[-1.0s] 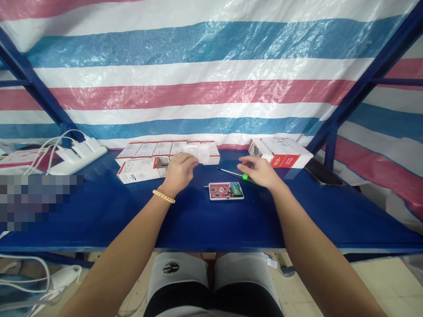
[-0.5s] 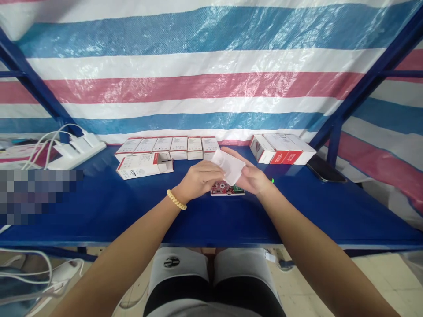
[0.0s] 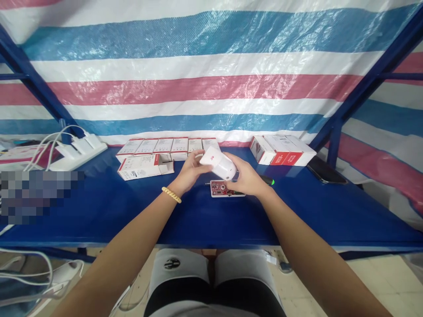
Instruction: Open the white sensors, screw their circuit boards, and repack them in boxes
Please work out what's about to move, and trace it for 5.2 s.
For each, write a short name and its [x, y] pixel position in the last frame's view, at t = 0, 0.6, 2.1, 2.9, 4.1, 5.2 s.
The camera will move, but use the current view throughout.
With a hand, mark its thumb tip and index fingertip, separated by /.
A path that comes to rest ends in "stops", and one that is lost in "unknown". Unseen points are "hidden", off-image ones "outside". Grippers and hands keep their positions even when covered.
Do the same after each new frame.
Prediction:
white sensor cover / closed sensor: [219, 163] [220, 175] [241, 161] [222, 176] [221, 178] [214, 173]
left hand: [212, 166]/[205, 150] [221, 188]/[218, 167] [223, 187]/[220, 162] [214, 191]/[211, 154] [213, 187]/[213, 162] [204, 165]/[203, 170]
right hand: [225, 182]/[218, 153] [221, 188]/[217, 166] [230, 159]/[232, 152] [219, 188]/[216, 168] [222, 191]/[215, 167] [223, 174]/[219, 167]

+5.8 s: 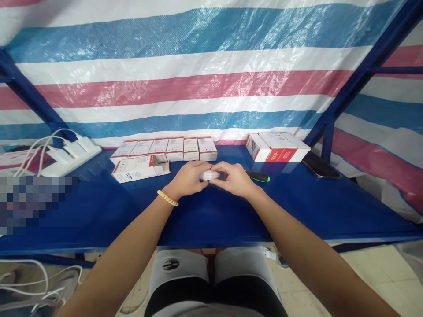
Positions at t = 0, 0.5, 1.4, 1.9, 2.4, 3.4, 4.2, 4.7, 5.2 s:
white sensor cover / closed sensor: [210, 175] [200, 171] [199, 171] [200, 173] [200, 172] [195, 170] [193, 172] stops
green and black screwdriver: [254, 176] [243, 172] [256, 152] [246, 156] [244, 156] [234, 159] [232, 165] stops
left hand: [208, 180]/[216, 171] [203, 175]/[204, 166] [204, 174]/[201, 168] [206, 176]/[203, 169] [206, 174]/[201, 168] [198, 171]/[200, 165] [196, 172]/[198, 167] stops
right hand: [212, 181]/[210, 172] [248, 179]/[252, 174] [267, 139]/[274, 142] [256, 145]/[266, 143] [254, 145]/[265, 143] [247, 146]/[251, 155] [248, 149]/[248, 163] [249, 148]/[248, 166] [249, 148]/[248, 167]

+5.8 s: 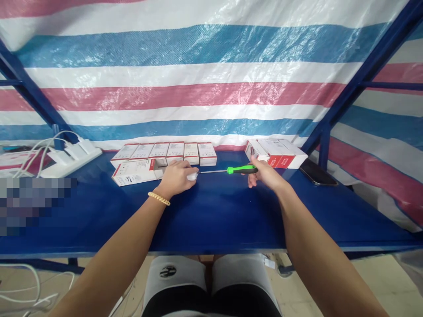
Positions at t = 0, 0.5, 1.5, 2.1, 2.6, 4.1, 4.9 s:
white sensor cover / closed sensor: [191, 176] [190, 176] [196, 180] [204, 184] [204, 186] [234, 174] [214, 186]
left hand: [194, 176]/[197, 171] [193, 175]/[195, 170] [198, 181]/[202, 173] [213, 200]/[208, 176] [196, 194]/[200, 172] [202, 174]/[204, 159] [209, 195]/[213, 177]
right hand: [248, 154]/[245, 170] [245, 157]/[252, 176] [245, 155]/[244, 162] [240, 167]/[243, 165] [235, 175]/[232, 169] [237, 168]/[219, 168] [217, 198]/[206, 178]

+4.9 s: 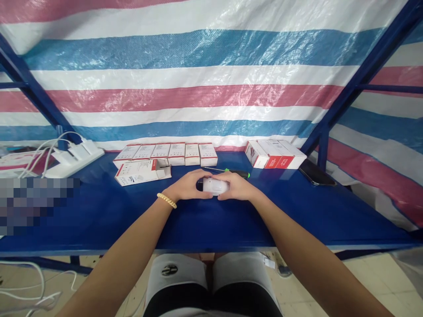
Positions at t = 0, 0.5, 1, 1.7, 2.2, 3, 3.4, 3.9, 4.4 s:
white sensor cover / closed sensor: [215, 186] [218, 185] [215, 185] [233, 171] [240, 165] [229, 161] hidden hidden hidden
small white and red sensor box: [141, 172] [141, 172] [141, 172] [148, 173] [194, 183] [200, 172] [208, 164] [213, 179] [220, 184]
left hand: [211, 195]/[214, 177] [207, 194]/[208, 172] [210, 197]/[207, 182] [173, 163]/[159, 163] [198, 189]/[204, 166] [208, 180]/[217, 159] [213, 173]/[206, 150] [219, 178]/[206, 157] [218, 175]/[215, 163]
right hand: [218, 198]/[207, 178] [229, 168]/[227, 166] [216, 195]/[212, 176] [228, 173]/[228, 162] [239, 154]/[241, 146] [225, 166]/[234, 154] [219, 171]/[218, 161] [224, 166]/[223, 151] [226, 165]/[224, 160]

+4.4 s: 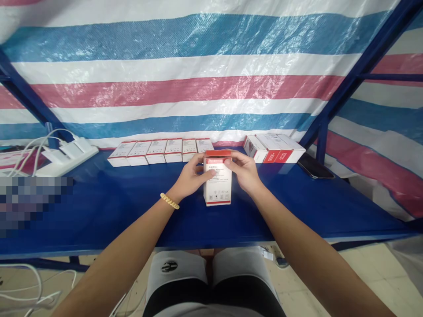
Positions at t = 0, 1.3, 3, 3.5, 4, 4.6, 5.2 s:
small white and red sensor box: [217, 180] [217, 183] [218, 169] [215, 169] [215, 166] [216, 164] [129, 129]
left hand: [216, 171]/[212, 158] [213, 176]/[214, 158] [215, 189]/[213, 158] [213, 188]/[209, 156] [205, 168]/[201, 157] [222, 189]/[213, 158] [143, 145]/[124, 131]
right hand: [223, 160]/[221, 155] [223, 169]/[221, 158] [220, 164]/[222, 154] [218, 193]/[222, 146] unknown

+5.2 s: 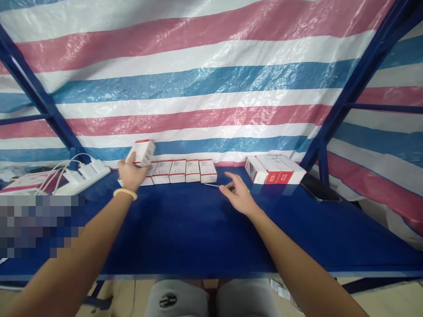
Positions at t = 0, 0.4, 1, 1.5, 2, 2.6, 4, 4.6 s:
small white and red sensor box: [141, 153] [133, 165] [129, 168] stops
small white and red sensor box: [256, 170] [256, 170] [256, 170] [255, 168] [251, 163] [206, 181] [212, 195] [212, 195]
left hand: [152, 167]/[136, 154] [137, 173]/[126, 165] [185, 172]/[174, 161] [199, 190]/[194, 178] [204, 191]/[201, 179] [204, 178]/[198, 175] [212, 200]/[213, 185] [214, 201]/[213, 186]
right hand: [220, 186]/[222, 172] [217, 189]/[217, 178] [247, 175]/[247, 169] [252, 177]/[258, 172] [260, 167]/[266, 169] [222, 190]/[223, 183] [219, 199]/[217, 184] [231, 195]/[220, 184]

